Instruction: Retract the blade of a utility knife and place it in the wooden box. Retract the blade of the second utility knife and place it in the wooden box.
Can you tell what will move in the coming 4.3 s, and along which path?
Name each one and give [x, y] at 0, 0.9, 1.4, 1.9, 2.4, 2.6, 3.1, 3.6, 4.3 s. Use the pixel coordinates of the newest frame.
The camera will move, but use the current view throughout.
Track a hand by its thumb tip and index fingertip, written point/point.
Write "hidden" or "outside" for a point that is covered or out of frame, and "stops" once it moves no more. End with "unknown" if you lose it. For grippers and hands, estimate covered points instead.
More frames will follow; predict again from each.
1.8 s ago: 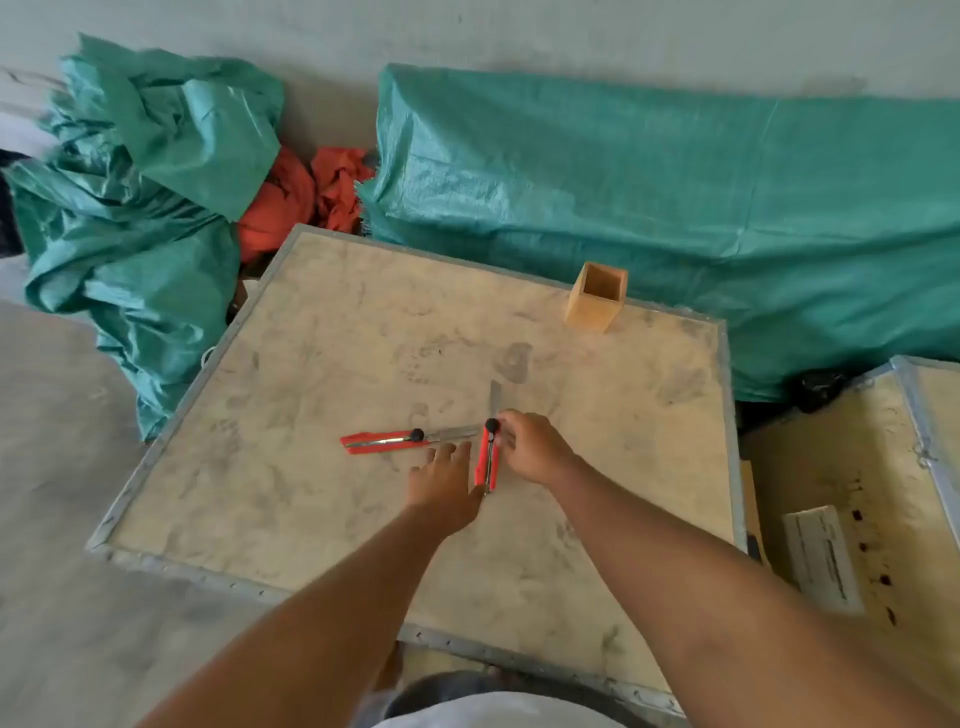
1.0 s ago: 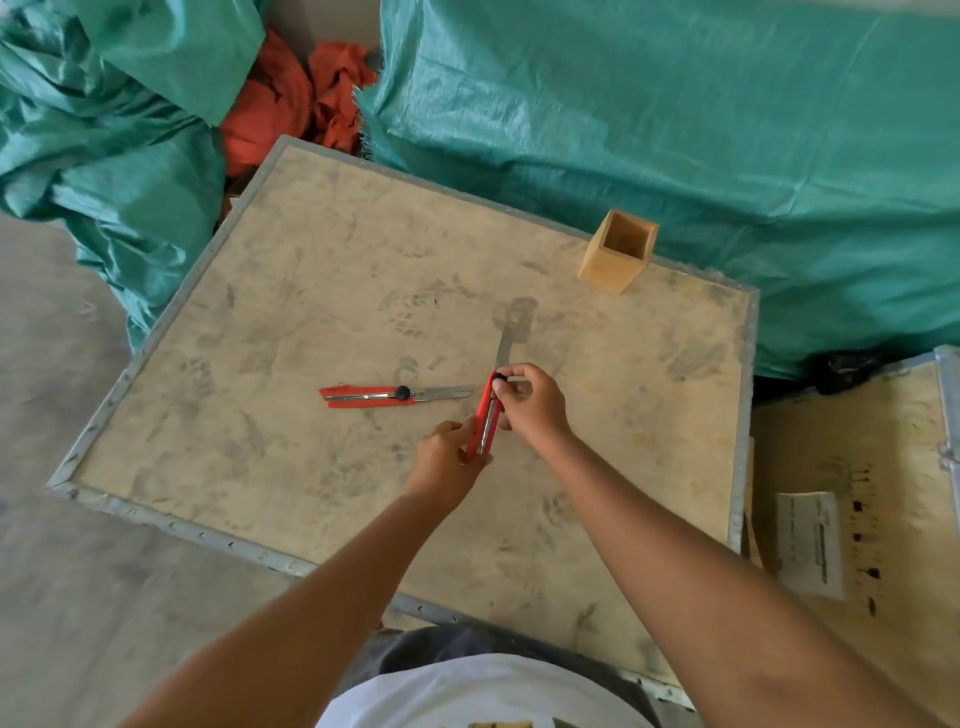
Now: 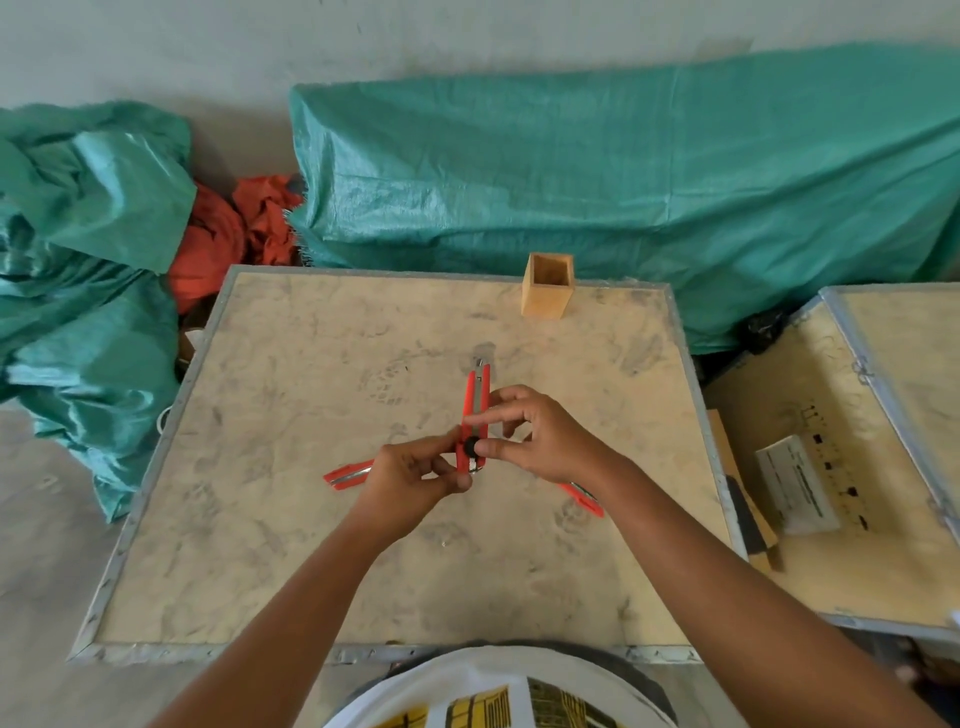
red utility knife: [475, 419] [488, 392] [525, 334] [571, 238] [557, 265] stops
red utility knife: [355, 474] [355, 474] [355, 474] [355, 474] [355, 474] [355, 474] [355, 474] [381, 468] [382, 445]
left hand: [468, 482]/[469, 428] [475, 467]/[472, 411] [511, 400]/[513, 345] [552, 283]/[558, 244] [540, 288]/[543, 260] [541, 288]/[540, 255] [464, 351]/[460, 331] [355, 484]/[357, 453] [356, 478]/[361, 446]
right hand: [476, 446]/[465, 423] [476, 430]/[479, 412] [533, 338]/[526, 317] [579, 245]/[574, 230] [568, 264]/[561, 253] [571, 266]/[566, 251] [507, 343]/[504, 325] [397, 480]/[399, 454] [395, 418]/[388, 405]

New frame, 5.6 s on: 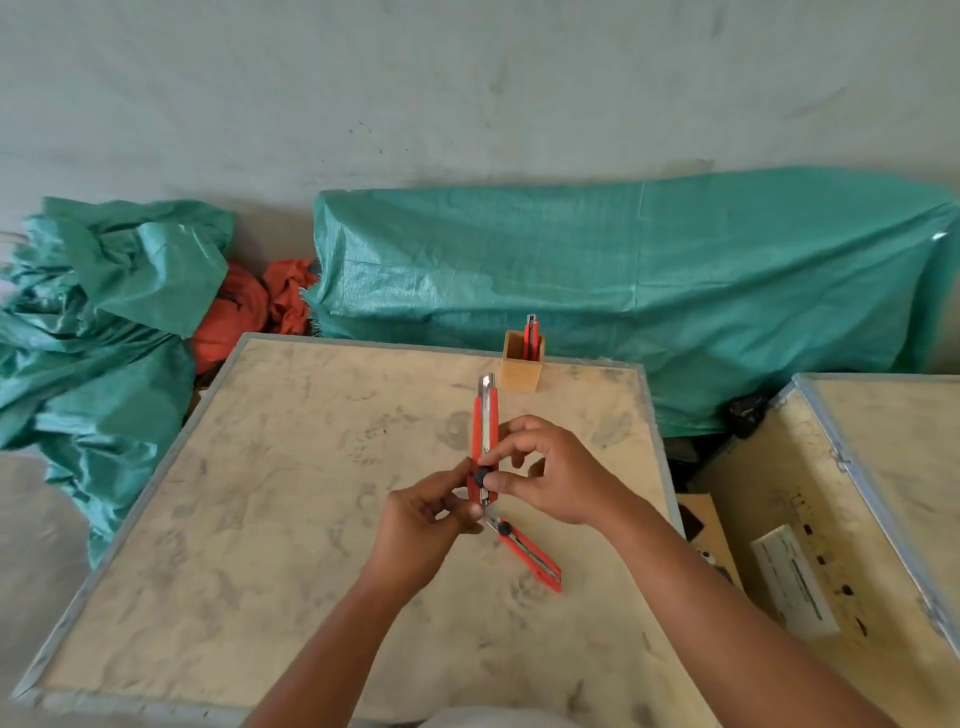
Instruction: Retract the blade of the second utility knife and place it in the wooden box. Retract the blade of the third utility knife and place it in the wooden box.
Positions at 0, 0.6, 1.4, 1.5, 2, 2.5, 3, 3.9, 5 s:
red utility knife: [485, 438] [478, 429] [498, 396] [510, 389] [551, 316] [531, 333] [535, 344] stops
red utility knife: [528, 554] [528, 554] [528, 554] [528, 554] [528, 554] [528, 554] [528, 554] [528, 554] [495, 525]
left hand: [479, 509]/[476, 459] [473, 503]/[470, 449] [472, 457]/[484, 406] [484, 444]/[495, 398] [530, 351]/[537, 321] [516, 355]/[518, 338] [518, 356]/[507, 333] [532, 579]/[506, 554] [479, 558]/[486, 523]
right hand: [485, 479]/[478, 462] [474, 470]/[468, 441] [501, 408]/[494, 386] [512, 400]/[506, 379] [554, 322]/[550, 308] [539, 337]/[531, 323] [546, 350]/[540, 334] [527, 528]/[502, 523] [503, 498]/[495, 485]

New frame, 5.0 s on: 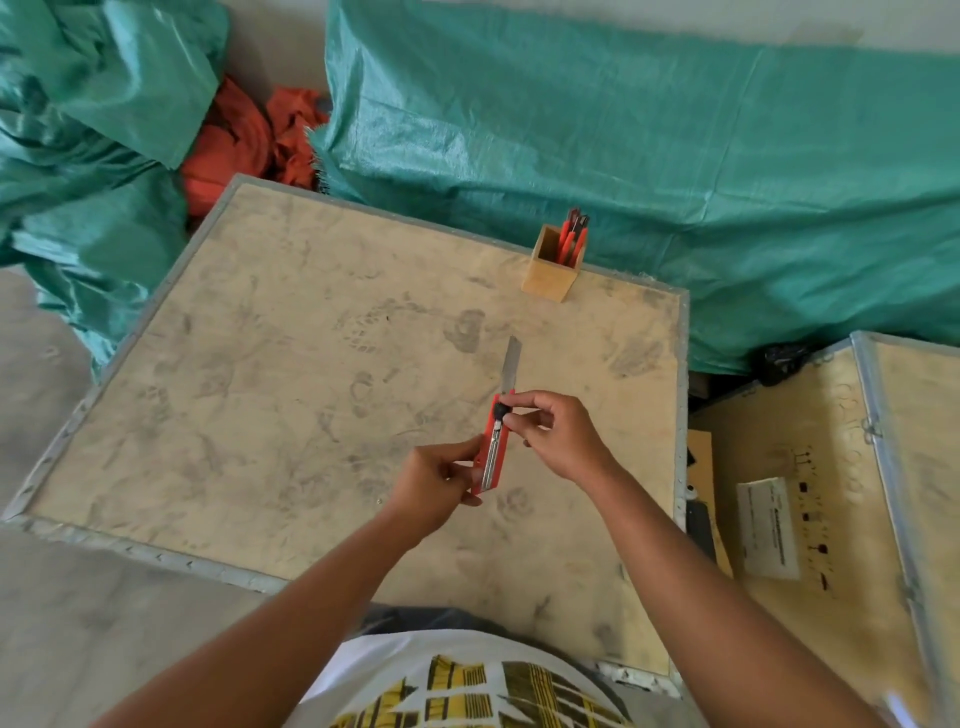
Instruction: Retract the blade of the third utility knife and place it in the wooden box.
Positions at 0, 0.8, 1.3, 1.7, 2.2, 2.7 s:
red utility knife: [494, 443] [423, 388] [443, 389] [480, 385] [561, 291] [582, 218]
left hand: [472, 475]/[485, 441] [391, 431]/[407, 395] [411, 438]/[430, 401] [447, 429]/[467, 390] [527, 331]/[551, 295] [559, 243]/[562, 211]
right hand: [508, 419]/[501, 403] [402, 429]/[410, 410] [416, 430]/[429, 407] [462, 414]/[473, 409] [569, 298]/[567, 276] [589, 223]/[589, 209]

